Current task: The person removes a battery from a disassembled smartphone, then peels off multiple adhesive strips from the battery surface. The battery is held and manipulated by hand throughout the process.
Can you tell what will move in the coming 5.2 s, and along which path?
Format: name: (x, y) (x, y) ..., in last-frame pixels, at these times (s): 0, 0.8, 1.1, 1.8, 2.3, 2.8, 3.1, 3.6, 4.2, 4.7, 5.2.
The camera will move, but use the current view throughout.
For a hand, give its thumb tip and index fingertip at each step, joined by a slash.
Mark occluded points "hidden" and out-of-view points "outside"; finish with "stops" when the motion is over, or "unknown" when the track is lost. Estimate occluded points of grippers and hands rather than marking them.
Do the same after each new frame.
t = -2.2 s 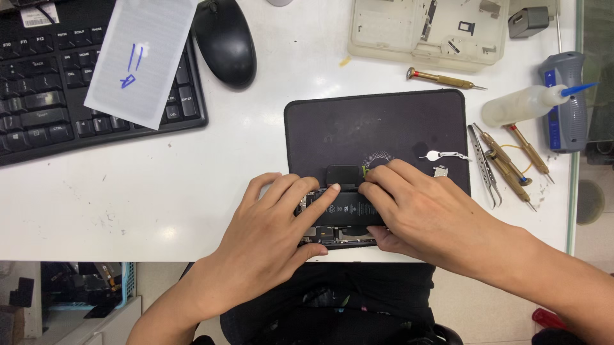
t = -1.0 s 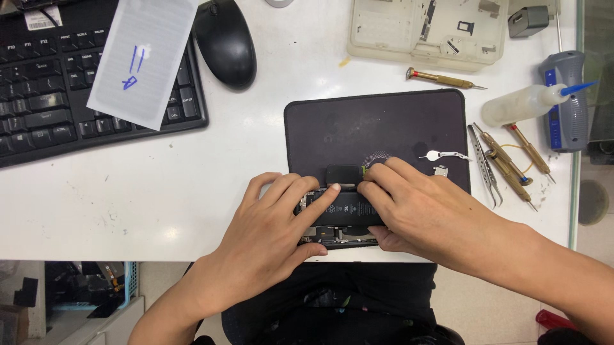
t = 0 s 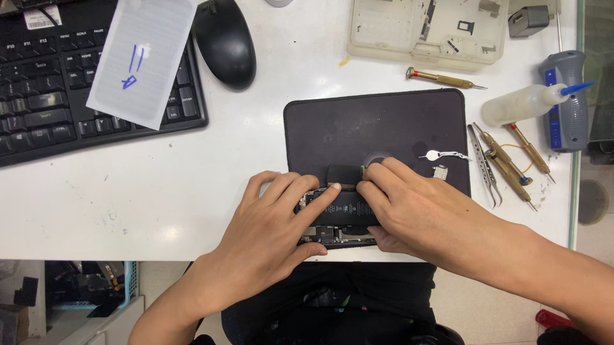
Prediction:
flat black pry tool with metal blade: (343, 177) (344, 176) (343, 176) (344, 175) (345, 175) (345, 176) (341, 174) (343, 177) (331, 167) stops
left hand: (325, 256)/(334, 192) (324, 256)/(334, 192) (324, 257)/(334, 192) (324, 257)/(334, 192) (325, 258)/(336, 192) (324, 259)/(335, 191) (326, 257)/(335, 189) (323, 258)/(338, 191) (326, 260)/(331, 186) (329, 263)/(328, 175) (329, 261)/(327, 176)

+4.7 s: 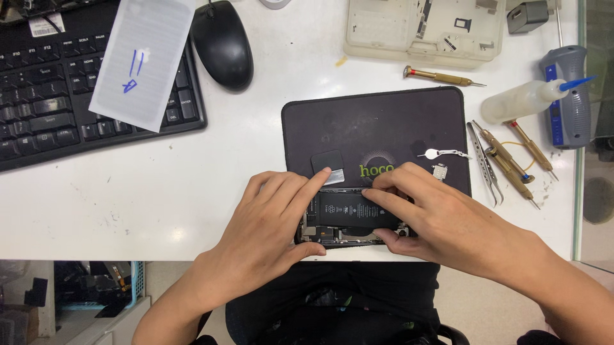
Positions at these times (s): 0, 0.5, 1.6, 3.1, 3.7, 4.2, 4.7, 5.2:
opened smartphone body: (352, 218) (353, 218) (352, 216) (359, 213) (369, 213) (363, 212) (362, 222) (378, 222)
black phone battery: (354, 210) (354, 210) (354, 209) (359, 206) (369, 207) (363, 205) (361, 215) (376, 217)
left hand: (327, 261)/(325, 174) (327, 260)/(324, 175) (327, 257)/(325, 177) (339, 223)/(378, 184) (352, 212)/(375, 181) (356, 199)/(365, 184) (364, 231)/(381, 179) (370, 267)/(384, 199)
right hand: (377, 242)/(367, 194) (377, 246)/(365, 196) (378, 245)/(365, 194) (417, 207)/(423, 185) (402, 213)/(402, 202) (400, 210)/(399, 200) (400, 215)/(399, 195) (384, 237)/(394, 199)

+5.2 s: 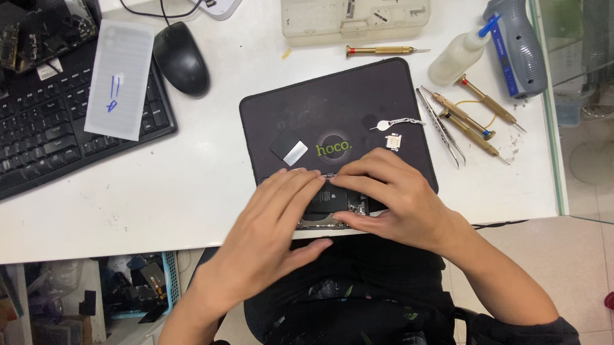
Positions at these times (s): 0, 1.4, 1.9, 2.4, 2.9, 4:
opened smartphone body: (324, 202) (305, 211) (307, 210) (307, 212) (307, 211) (286, 206)
black phone battery: (321, 198) (307, 203) (308, 202) (309, 204) (308, 203) (281, 200)
flat black pry tool with metal blade: (289, 149) (289, 149) (289, 149) (289, 149) (289, 149) (384, 162)
left hand: (325, 246)/(318, 179) (278, 245)/(270, 173) (279, 247)/(270, 177) (280, 248)/(269, 174) (285, 248)/(267, 172) (289, 253)/(251, 180)
right hand: (338, 218)/(335, 179) (339, 225)/(332, 194) (341, 222)/(336, 190) (342, 226)/(334, 193) (346, 204)/(338, 179) (363, 169)/(362, 156)

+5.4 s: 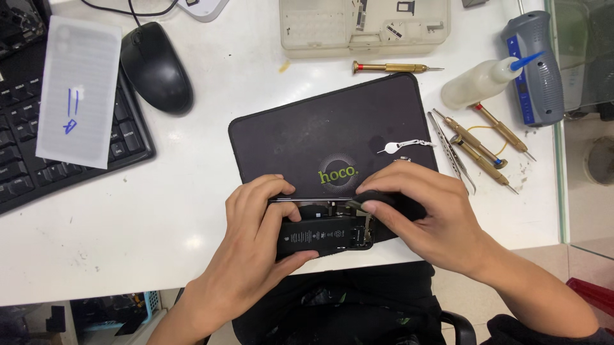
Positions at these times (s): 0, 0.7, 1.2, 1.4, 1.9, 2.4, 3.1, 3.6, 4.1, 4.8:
flat black pry tool with metal blade: (375, 199) (353, 206) (350, 209) (345, 210) (336, 207) (337, 204) (340, 200) (340, 198) (372, 174) (367, 238)
left hand: (317, 259)/(299, 217) (317, 258)/(298, 218) (317, 259)/(297, 218) (316, 258)/(296, 218) (314, 260)/(296, 218) (316, 259)/(296, 215) (315, 258)/(297, 217) (317, 260)/(303, 212) (312, 253)/(287, 203) (353, 285)/(296, 231)
right hand: (367, 207)/(363, 190) (358, 216)/(345, 197) (352, 227)/(337, 204) (364, 231)/(330, 208) (338, 219)/(347, 204) (338, 214)/(337, 188) (340, 211)/(339, 190) (340, 207)/(340, 193) (376, 180)/(378, 165) (369, 236)/(371, 236)

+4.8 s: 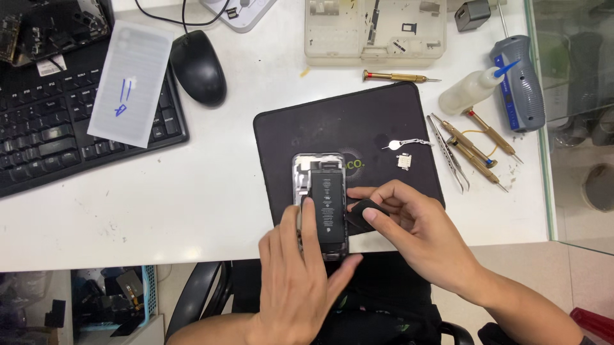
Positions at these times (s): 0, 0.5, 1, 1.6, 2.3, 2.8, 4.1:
opened smartphone body: (320, 206) (334, 210) stops
flat black pry tool with metal blade: (366, 215) (357, 178) (323, 181) (322, 184) (322, 188) stops
left hand: (353, 261)/(305, 208) (393, 304)/(393, 255) (313, 251)/(287, 186) (315, 252)/(290, 190) stops
right hand: (367, 213)/(369, 214) (357, 182)/(359, 172) (320, 190)/(320, 175) (317, 195)/(317, 182) (316, 198)/(316, 186) stops

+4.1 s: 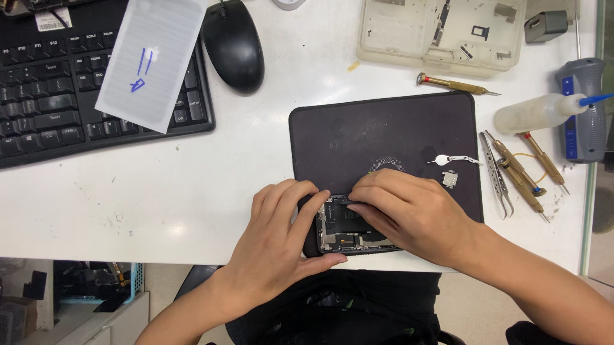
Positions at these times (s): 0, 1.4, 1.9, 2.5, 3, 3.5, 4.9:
flat black pry tool with metal blade: (360, 201) (351, 185) (353, 183) (347, 181) (352, 185) stops
left hand: (345, 267)/(325, 195) (340, 268)/(323, 197) (341, 268)/(324, 197) (338, 265)/(346, 197) stops
right hand: (351, 212)/(356, 199) (345, 192)/(360, 169) (349, 195)/(359, 170) (344, 191)/(369, 179) (386, 244)/(378, 191) (384, 249)/(370, 196) (380, 256)/(368, 203)

